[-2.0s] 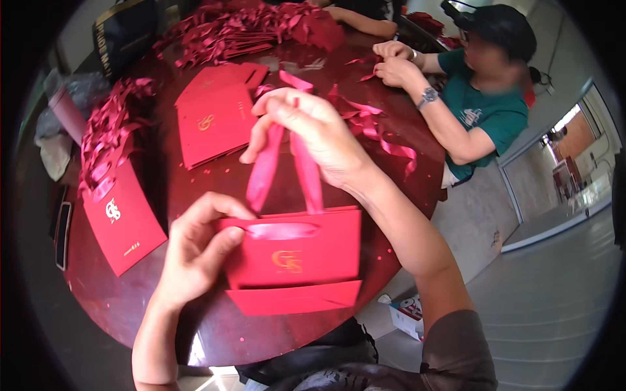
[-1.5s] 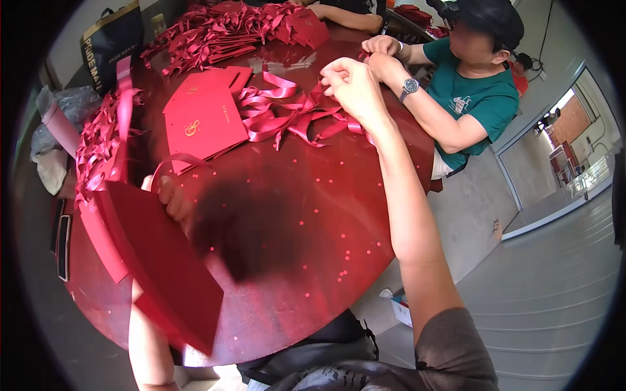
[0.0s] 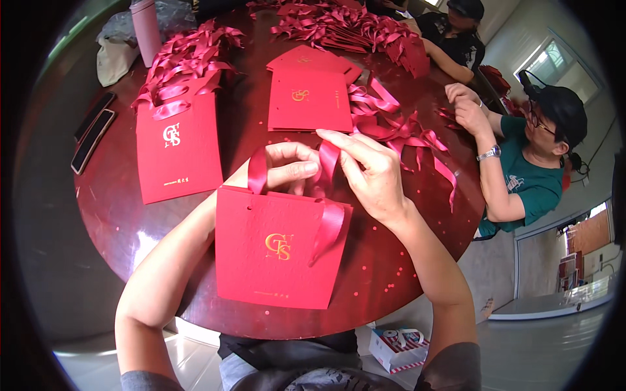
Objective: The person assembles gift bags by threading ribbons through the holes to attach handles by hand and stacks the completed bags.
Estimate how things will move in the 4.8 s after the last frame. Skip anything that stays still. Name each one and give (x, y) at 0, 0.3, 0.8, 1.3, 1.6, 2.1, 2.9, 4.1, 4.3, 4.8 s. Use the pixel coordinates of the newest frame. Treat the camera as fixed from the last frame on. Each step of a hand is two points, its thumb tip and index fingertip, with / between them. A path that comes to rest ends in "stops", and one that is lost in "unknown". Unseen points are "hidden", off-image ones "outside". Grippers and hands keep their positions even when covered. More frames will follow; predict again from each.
red paper gift bag with gold logo: (280, 248) (284, 248) (284, 252) (282, 264) (280, 267) (280, 267) (294, 269) (296, 270) (297, 254) (299, 181)
pink satin ribbon: (328, 161) (322, 162) (326, 155) (358, 145) (385, 130) (377, 124) (344, 361) (362, 372) (366, 374) (371, 351)
pink satin ribbon: (329, 227) (337, 227) (334, 232) (326, 246) (319, 248) (320, 249) (334, 233) (334, 205) (340, 197) (361, 141)
left hand: (317, 168)/(319, 165) (320, 167)/(314, 173) (317, 171)/(309, 166) (314, 184)/(309, 178) (300, 170)/(297, 166) (278, 151)/(281, 149) (273, 213)/(287, 194) (266, 231)/(270, 214) (263, 216)/(267, 197) (245, 157)/(253, 141)
right hand: (343, 152)/(324, 129) (340, 154)/(319, 131) (350, 134)/(335, 114) (420, 104)/(420, 92) (456, 102)/(457, 92) (477, 105)/(470, 94) outside outside outside outside

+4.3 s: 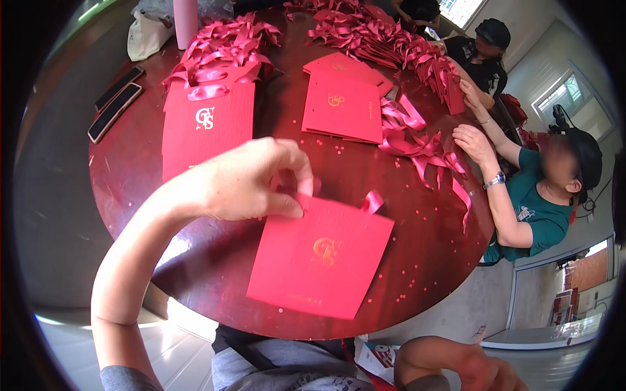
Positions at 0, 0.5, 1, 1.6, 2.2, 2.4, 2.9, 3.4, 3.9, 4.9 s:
red paper gift bag with gold logo: (322, 254) (341, 181) (349, 178) (367, 194) (372, 208) (373, 217) (385, 212) (373, 214) (347, 210) (345, 206)
pink satin ribbon: (377, 379) (390, 354) (406, 316) (370, 269) (377, 276) (369, 312) (382, 290) (389, 307) (363, 274) (350, 216)
pink satin ribbon: (372, 203) (404, 152) hidden hidden hidden hidden hidden hidden hidden hidden
left hand: (293, 212)/(299, 194) (289, 150)/(303, 135) (316, 138)/(330, 125) (363, 146)/(374, 137) (377, 161)/(394, 154) (375, 168)/(392, 161) (365, 169)/(386, 158) (346, 172)/(362, 167) (323, 162)/(330, 152) (346, 89)/(333, 96)
right hand: outside outside (422, 267)/(410, 258) (386, 175)/(394, 176) (402, 183)/(410, 184) (393, 185)/(406, 179) (392, 179)/(406, 160) (375, 192)/(391, 178) (345, 174)/(363, 170) (355, 210)/(369, 191)

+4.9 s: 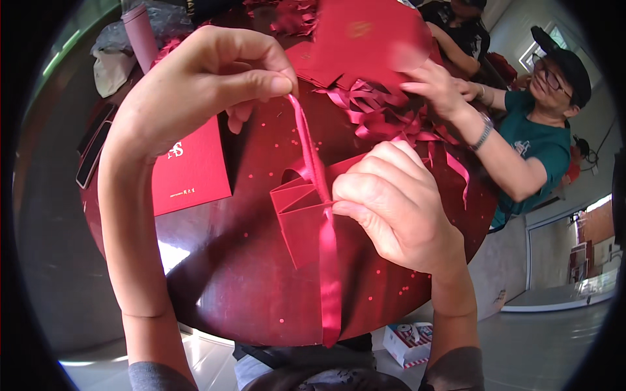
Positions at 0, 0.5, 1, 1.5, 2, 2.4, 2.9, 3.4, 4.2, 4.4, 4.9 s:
red paper gift bag with gold logo: (318, 210) (325, 215) (334, 210) (339, 201) (341, 182) (378, 200) (387, 215) (388, 213) (337, 125) (299, 118) (272, 120)
pink satin ribbon: (326, 220) (327, 195) (329, 290) (356, 241) (342, 226) (356, 229) (371, 230) (373, 221) (326, 155) (315, 113) (292, 109)
left hand: (292, 84)/(283, 93) (280, 63)/(275, 72) (298, 198)/(299, 168) (304, 160)/(311, 151) (327, 148)/(329, 131) (353, 165)/(357, 153) (359, 178)/(367, 163) (357, 176)/(364, 162) (294, 105)/(292, 95) (253, 81)/(254, 72) (229, 88)/(223, 79)
right hand: (332, 211)/(339, 190) (313, 232)/(342, 182) (327, 192)/(339, 170) (335, 176)/(349, 154) (356, 154)/(362, 130) (373, 132)/(368, 139) (358, 135)/(359, 145) (358, 122)/(359, 123) (329, 142)/(338, 138) (339, 129)/(342, 127) (349, 122)/(345, 118)

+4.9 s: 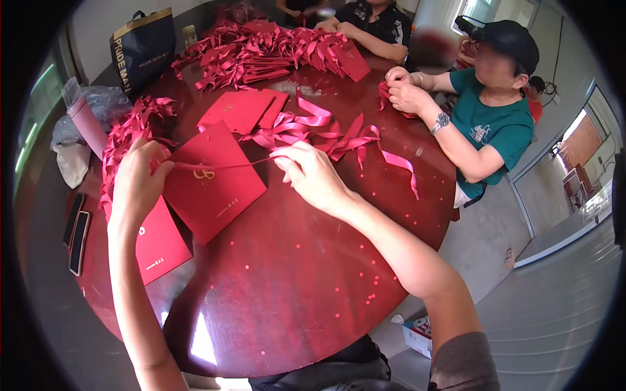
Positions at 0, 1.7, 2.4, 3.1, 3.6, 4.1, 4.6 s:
red paper gift bag with gold logo: (210, 182) (242, 204) (249, 200) (257, 203) (262, 204) (271, 194) (264, 207)
pink satin ribbon: (225, 166) (242, 184) (274, 200) (285, 211) (287, 215) (297, 190) (281, 222)
left hand: (166, 165)/(159, 159) (216, 177)/(214, 162) (226, 173)/(230, 155) (239, 173)/(240, 152) (247, 182)/(249, 159) (257, 189)/(266, 165) (250, 186)/(257, 159)
right hand: (278, 161)/(275, 157) (265, 166)/(255, 153) (275, 154)/(263, 159) (270, 175)/(270, 166) (276, 172)/(282, 165) (289, 176)/(289, 173) (280, 172)/(276, 153)

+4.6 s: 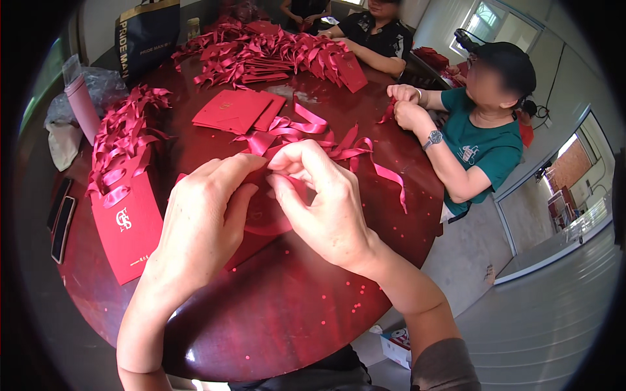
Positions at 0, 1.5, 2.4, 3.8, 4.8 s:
red paper gift bag with gold logo: (259, 210) (237, 231) (214, 243) (267, 230) (264, 262)
pink satin ribbon: (274, 227) (263, 268) (253, 261) (263, 179) (266, 227)
left hand: (246, 188)/(256, 161) (244, 198)/(245, 194) (177, 131)/(180, 131) (225, 184)/(222, 164) (267, 234)/(272, 222)
right hand: (276, 176)/(275, 157) (268, 200)/(264, 191) (270, 227)/(269, 224) (280, 173)/(295, 178) (298, 215)/(280, 215)

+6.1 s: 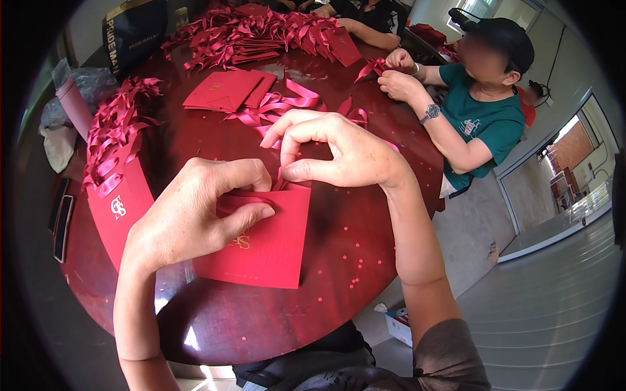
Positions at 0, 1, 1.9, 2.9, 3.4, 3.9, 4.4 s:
red paper gift bag with gold logo: (254, 238) (249, 176) (293, 209) (291, 222) (300, 238) (294, 254) (253, 279)
pink satin ribbon: (256, 200) (246, 141) (292, 155) (300, 179) (305, 193) (298, 211) (248, 238)
left hand: (263, 210)/(260, 194) (207, 153)/(196, 130) (282, 178)/(272, 108) (276, 186)/(269, 122) (281, 202)/(286, 167) (278, 217)/(283, 201) (235, 246)/(237, 228)
right hand: (290, 178)/(292, 171) (291, 137)/(300, 131) (281, 135)/(292, 131) (272, 137)/(266, 138) (293, 108)/(291, 99) (288, 109)/(273, 106) (249, 161)/(242, 157)

